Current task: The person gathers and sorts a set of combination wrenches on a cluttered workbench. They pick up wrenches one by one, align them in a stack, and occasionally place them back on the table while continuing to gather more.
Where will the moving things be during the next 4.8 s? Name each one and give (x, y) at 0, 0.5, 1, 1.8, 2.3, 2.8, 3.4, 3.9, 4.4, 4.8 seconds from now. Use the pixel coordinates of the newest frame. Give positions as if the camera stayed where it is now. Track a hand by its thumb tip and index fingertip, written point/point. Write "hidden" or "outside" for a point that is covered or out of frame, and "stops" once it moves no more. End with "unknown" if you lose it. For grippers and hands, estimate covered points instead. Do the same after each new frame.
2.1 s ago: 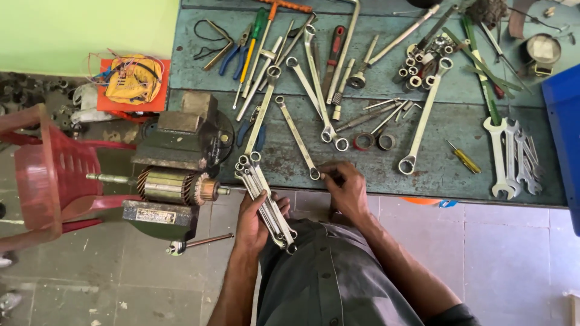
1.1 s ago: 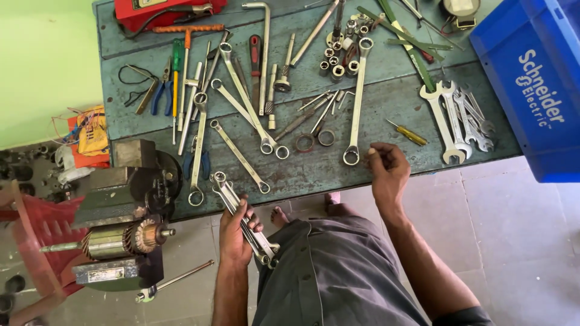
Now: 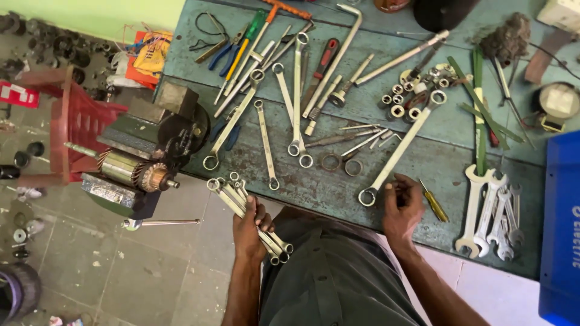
bunch of ring wrenches: (250, 217) (221, 176) (185, 150) (218, 171) (221, 175) (225, 168) (236, 153) (235, 153) (219, 163) (216, 160)
large dull ring wrench: (234, 119) (234, 119) (219, 121) (234, 143) (233, 143) (235, 138) (249, 135) (239, 125) (229, 130) (229, 130)
left hand: (249, 197)/(256, 208) (237, 177)/(232, 176) (195, 158)/(186, 151) (233, 161)/(241, 165) (233, 164)/(238, 162) (238, 154)/(244, 159) (249, 143)/(249, 148) (250, 143)/(248, 146) (228, 154)/(230, 147) (218, 150)/(227, 141)
right hand: (389, 185)/(397, 177) (385, 181)/(394, 173) (379, 173)/(384, 169) (379, 173)/(381, 170) (375, 173)/(379, 171) stops

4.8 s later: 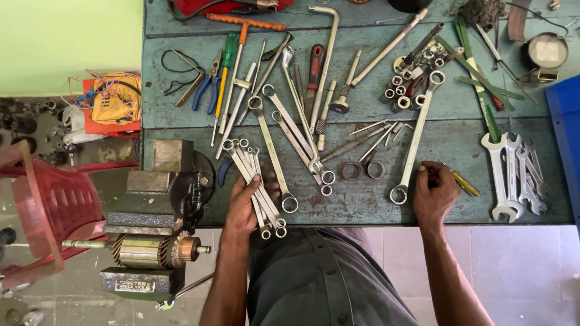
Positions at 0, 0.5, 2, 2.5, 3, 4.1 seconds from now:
long shiny ring wrench: (300, 109) (300, 109) (293, 152) stops
left hand: (258, 177)/(262, 164) (265, 174)/(264, 159) (267, 172)/(269, 162) (267, 173)/(269, 162) (264, 173)/(267, 160) (248, 167)/(267, 161)
right hand: (425, 169)/(426, 164) (426, 168)/(429, 165) (322, 209)/(320, 187) (324, 202)/(322, 187) (319, 203)/(321, 191) (373, 186)/(369, 180)

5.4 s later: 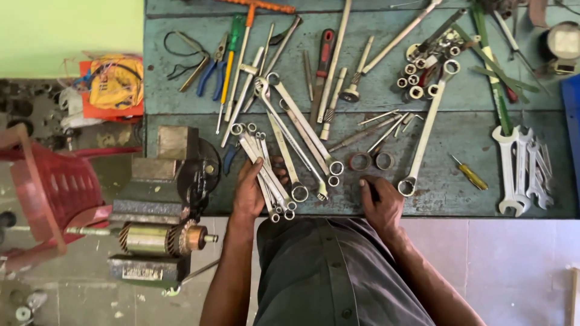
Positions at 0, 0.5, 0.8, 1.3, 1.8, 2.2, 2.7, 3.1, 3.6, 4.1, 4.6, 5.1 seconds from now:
bunch of ring wrenches: (264, 170) (265, 172) (268, 167) (267, 167) (266, 167) (266, 165) (266, 163) (276, 184) (304, 304) (308, 250) (317, 204) (317, 202)
flat light-blue box: hidden hidden hidden hidden hidden hidden hidden (259, 180) (259, 180) (259, 180) (273, 114) hidden
left hand: (259, 159)/(267, 153) (262, 159)/(267, 155) (265, 156)/(271, 151) (267, 156)/(269, 154) (266, 154)/(266, 148) (264, 154)/(267, 150) (265, 149)/(269, 145) (279, 180)/(284, 169) (306, 297)/(304, 284) (304, 245)/(303, 241) (311, 200)/(309, 196) (315, 197)/(314, 196)
right hand: (363, 182)/(365, 179) (363, 185)/(365, 182) (361, 188)/(363, 184) (364, 187)/(366, 182) (363, 184)/(366, 179) (366, 182)/(369, 178) (364, 178)/(367, 174) (366, 181)/(369, 179) (336, 239)/(334, 231) (332, 179)/(331, 178) (285, 108)/(287, 113) unknown

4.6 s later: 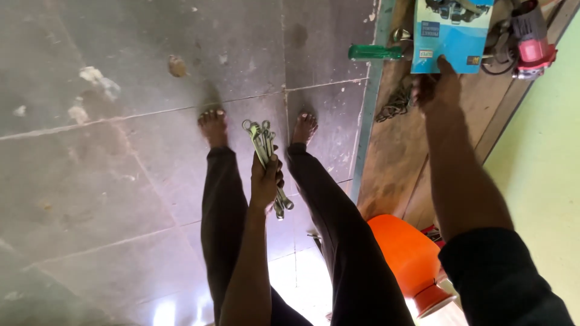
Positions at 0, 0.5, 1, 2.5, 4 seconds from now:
bunch of ring wrenches: (268, 168) (276, 168) (276, 171) (274, 166) (287, 175)
flat light-blue box: (450, 33) hidden hidden hidden outside
long steel ring wrench: (401, 35) (401, 35) (401, 35) (310, 152) (294, 179)
left hand: (275, 155)/(275, 146) (285, 161)/(284, 157) (284, 162)/(283, 159) (300, 159)/(298, 149) (298, 165)/(299, 168)

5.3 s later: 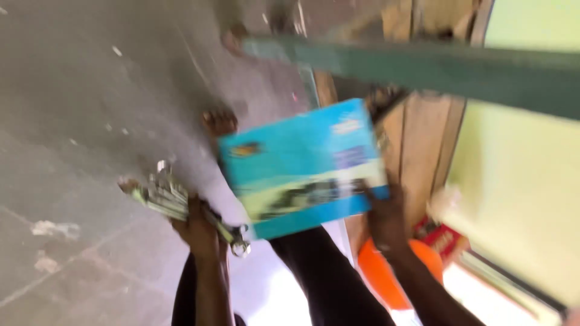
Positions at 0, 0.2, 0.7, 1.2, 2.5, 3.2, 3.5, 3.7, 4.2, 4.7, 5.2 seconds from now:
bunch of ring wrenches: (186, 208) (199, 212) (193, 215) (188, 195) outside hidden hidden hidden hidden outside outside
flat light-blue box: (304, 168) (424, 186) (408, 133) (408, 133) (408, 133) (408, 133) (408, 133) hidden hidden hidden hidden
long steel ring wrench: (208, 214) (215, 214) (205, 217) (195, 186) outside hidden hidden hidden hidden outside outside
small dark metal tool: hidden (258, 27) hidden hidden (336, 113) hidden hidden hidden hidden hidden hidden
left hand: (198, 192)/(191, 191) (209, 196)/(203, 199) (215, 201)/(205, 205) (217, 201)/(202, 199) (116, 301)/(125, 315) unknown
right hand: (362, 187)/(363, 170) (476, 205)/(465, 200) (299, 189)/(296, 183) (229, 40)/(245, 19) (334, 129)/(338, 121) outside unknown

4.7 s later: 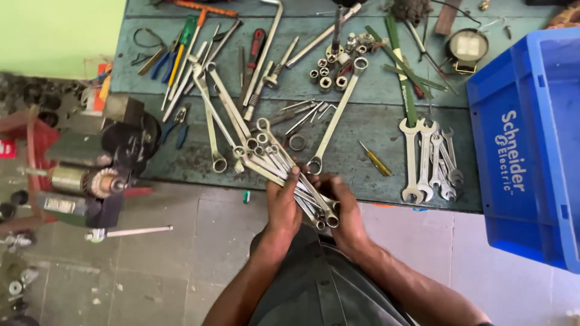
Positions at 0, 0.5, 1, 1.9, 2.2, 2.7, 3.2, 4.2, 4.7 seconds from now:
bunch of ring wrenches: (288, 177) (272, 158) (253, 148) (268, 151) (282, 154) (290, 156) (300, 159) (298, 154) (304, 155)
medium ring wrench: (230, 104) (230, 104) (230, 104) (230, 104) (230, 104) (230, 104) (230, 104) (221, 112) (212, 106)
long steel ring wrench: (297, 172) (281, 157) (262, 147) (279, 149) (293, 152) (300, 154) (309, 159) (306, 153) (314, 155)
left hand: (296, 169)/(296, 162) (269, 144)/(285, 148) (250, 137)/(268, 139) (274, 154)/(285, 145) (282, 157)/(294, 157) (285, 155)/(294, 149) (187, 94)/(190, 91) (225, 102)/(196, 75) (214, 96)/(195, 78)
right hand: (339, 178)/(317, 182) (276, 188)/(271, 197) (251, 181)/(249, 188) (273, 182)/(267, 182) (284, 186)/(279, 190) (286, 188)/(281, 191) (288, 190)/(285, 186) (286, 184)/(283, 182) (291, 184)/(286, 186)

